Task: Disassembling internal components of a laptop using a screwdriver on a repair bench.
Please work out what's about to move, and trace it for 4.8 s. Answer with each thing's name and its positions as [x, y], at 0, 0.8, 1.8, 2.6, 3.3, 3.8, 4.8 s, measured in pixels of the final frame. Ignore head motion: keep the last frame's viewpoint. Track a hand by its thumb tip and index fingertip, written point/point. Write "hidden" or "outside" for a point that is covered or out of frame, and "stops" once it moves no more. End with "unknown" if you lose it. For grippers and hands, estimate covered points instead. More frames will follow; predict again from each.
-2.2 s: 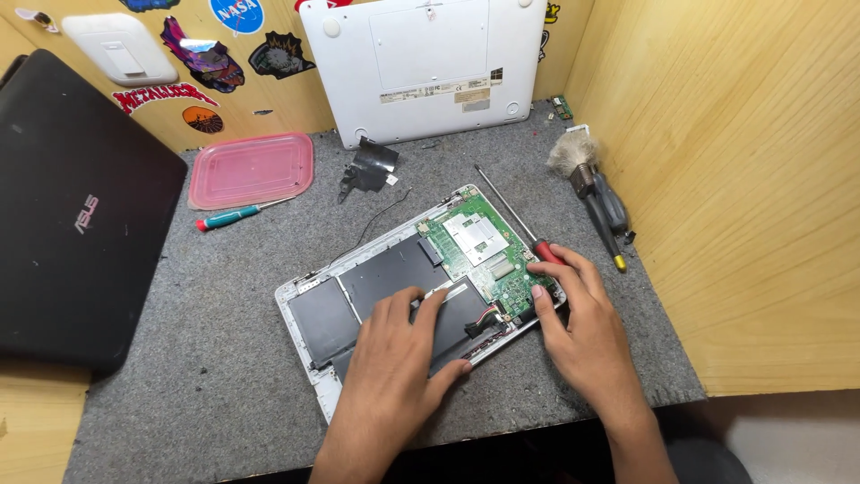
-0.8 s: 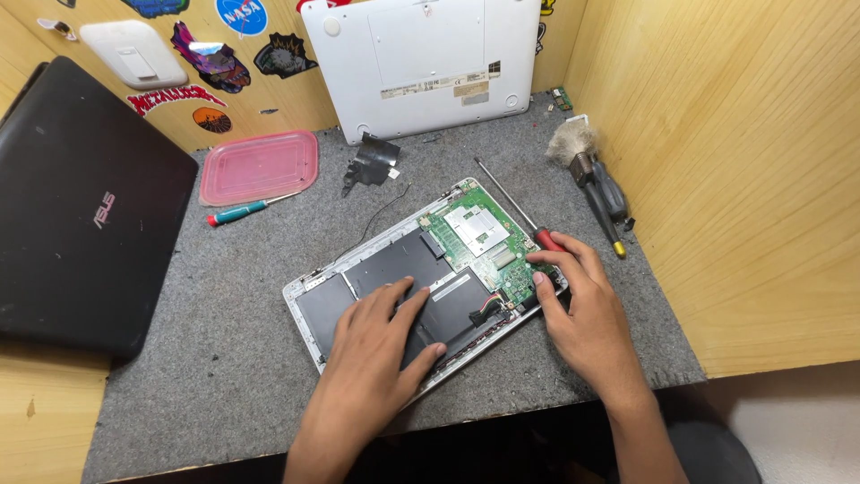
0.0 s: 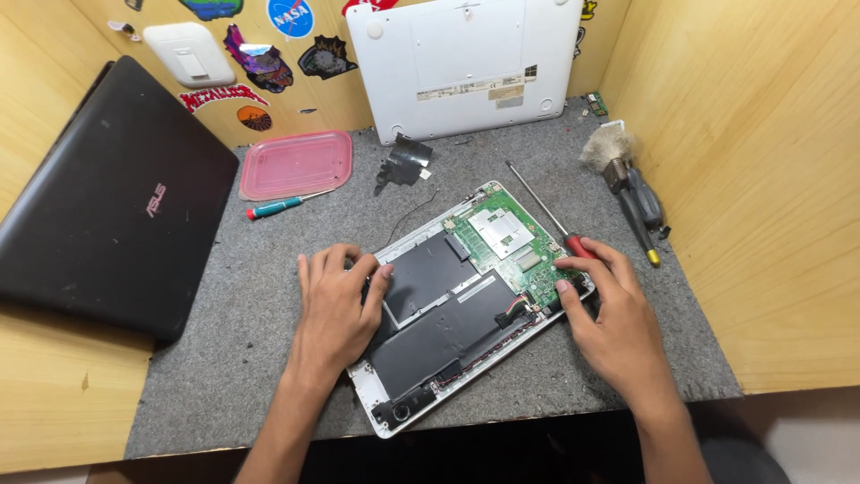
left hand: [386, 271]/[380, 279] [386, 245]/[357, 284] [388, 249]/[374, 280] stops
right hand: [562, 285]/[555, 265] [541, 305]/[536, 288] [520, 322]/[525, 314] [534, 311]/[529, 310] [525, 343]/[525, 336] [523, 342]/[522, 333] [473, 375]/[481, 371]

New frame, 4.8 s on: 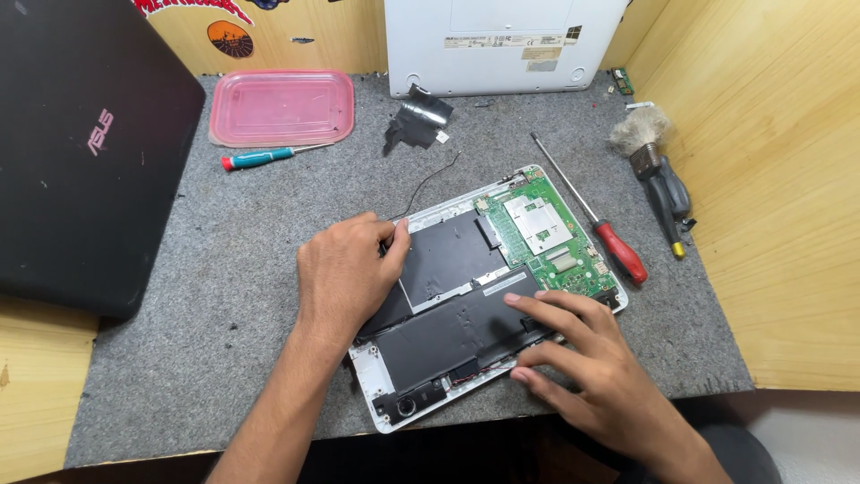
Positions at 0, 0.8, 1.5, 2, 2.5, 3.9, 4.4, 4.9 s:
opened white laptop chassis: [464, 292] [458, 291] [468, 275] [472, 275] [471, 282] [477, 260] [470, 265] [466, 259]
black laptop battery: [439, 331] [439, 331] [439, 331] [455, 303] [442, 322] [434, 297] stops
left hand: [404, 224]/[387, 257] [403, 223]/[386, 257] [433, 215]/[404, 217] [482, 344]/[450, 280] [479, 320]/[434, 300] [402, 316]/[382, 246] [421, 394]/[375, 272] [341, 333]/[376, 275]
right hand: [517, 374]/[523, 370] [488, 413]/[476, 389] [545, 336]/[550, 297] [546, 340]/[551, 300] [547, 343]/[551, 301] [559, 343]/[567, 303] [577, 316]/[576, 306] [599, 331]/[595, 325]

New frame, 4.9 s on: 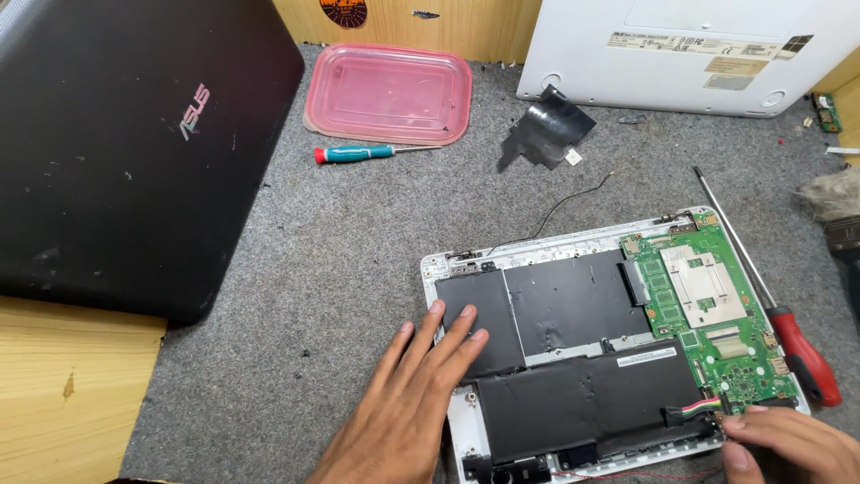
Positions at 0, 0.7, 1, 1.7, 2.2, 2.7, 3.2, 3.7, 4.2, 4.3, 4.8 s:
opened white laptop chassis: [607, 343] [600, 364] [617, 373] [625, 373] [620, 367] [629, 377] [645, 395] [648, 368] [644, 365] [642, 363] [637, 363]
black laptop battery: [564, 395] [553, 403] [567, 404] [571, 413] [573, 415] [597, 420] stops
red-handled long screwdriver: [774, 307] [774, 307] [774, 307] [774, 307] [774, 307] [799, 308] outside outside outside outside outside
left hand: [429, 394]/[484, 336] [509, 439]/[438, 319] [490, 421]/[444, 325] outside/[468, 321] outside/[446, 318] outside/[539, 394] outside/[604, 404] outside/[583, 366] [586, 481]/[555, 333] [587, 483]/[565, 348] [580, 481]/[565, 353]
right hand: [730, 434]/[723, 422] [604, 458]/[603, 355] [607, 468]/[629, 384] [601, 417]/[615, 385] [631, 375]/[641, 352] [818, 388]/[842, 350] outside outside/[799, 461] outside outside outside

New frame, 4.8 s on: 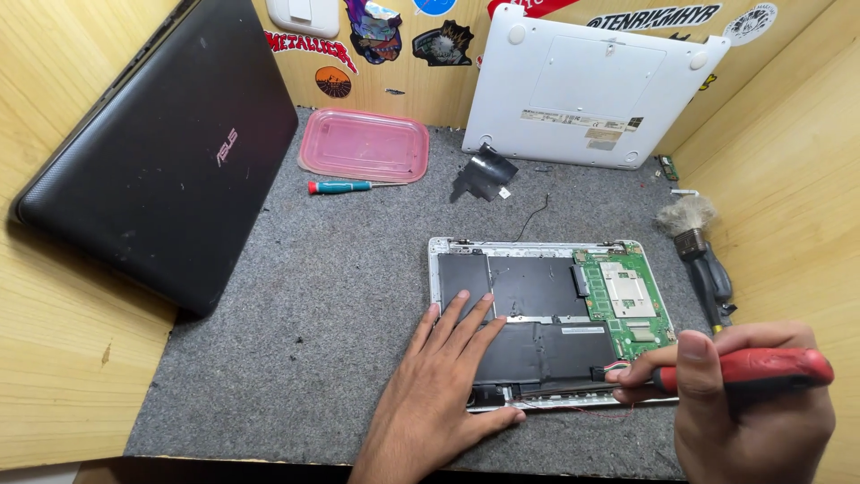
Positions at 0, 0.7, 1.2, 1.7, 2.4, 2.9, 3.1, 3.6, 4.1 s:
red-handled long screwdriver: [665, 379] [661, 381] [665, 356] [695, 359] [665, 375] [663, 368] [672, 366] [665, 363] [662, 367]
right hand: [699, 327]/[721, 346] [680, 327]/[710, 355] [686, 300]/[701, 334] [743, 295]/[760, 329] [689, 321]/[712, 343] [685, 312]/[708, 336] [703, 309]/[723, 333] [690, 308]/[714, 328] [688, 312]/[707, 331]

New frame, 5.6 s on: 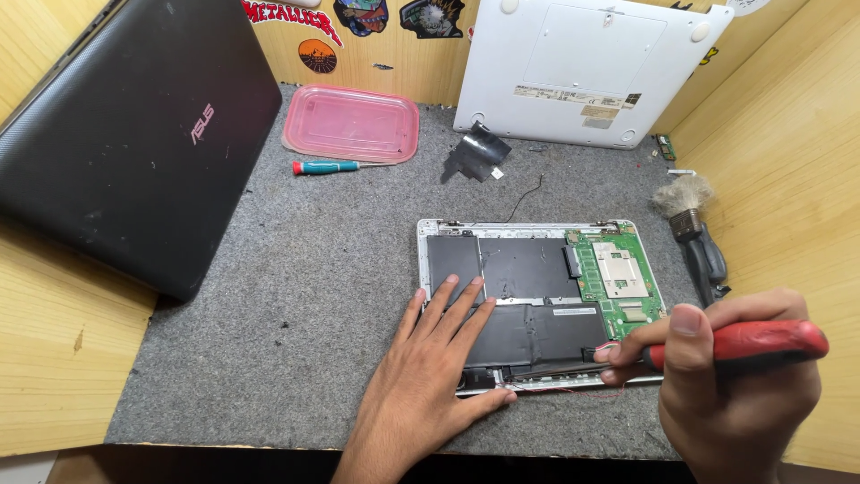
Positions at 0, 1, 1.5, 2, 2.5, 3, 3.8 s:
opened white laptop chassis: [544, 301] [575, 295] stops
red-handled long screwdriver: [656, 355] [563, 293] [556, 296] [547, 301] [618, 370] [642, 344] [618, 317]
right hand: [683, 302]/[708, 321] [512, 298]/[569, 286] [522, 275]/[558, 286] [519, 299]/[558, 281] [605, 393]/[584, 364] [635, 328]/[647, 330] [606, 336]/[598, 307]

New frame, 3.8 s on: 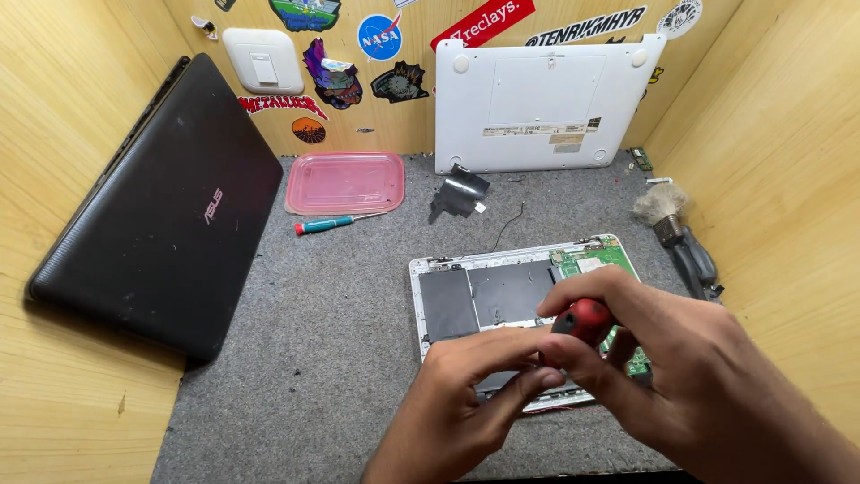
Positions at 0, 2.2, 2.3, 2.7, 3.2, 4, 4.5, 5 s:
red-handled long screwdriver: [567, 333] [583, 360] [574, 359] [585, 374] [571, 369] [571, 346] [528, 364] [547, 356]
right hand: [558, 352]/[554, 326] [595, 355]/[600, 321] [602, 355]/[610, 316] [624, 370]/[629, 330] [598, 374]/[602, 329] [576, 332]/[602, 302] [537, 336]/[558, 349] [562, 336]/[576, 315]

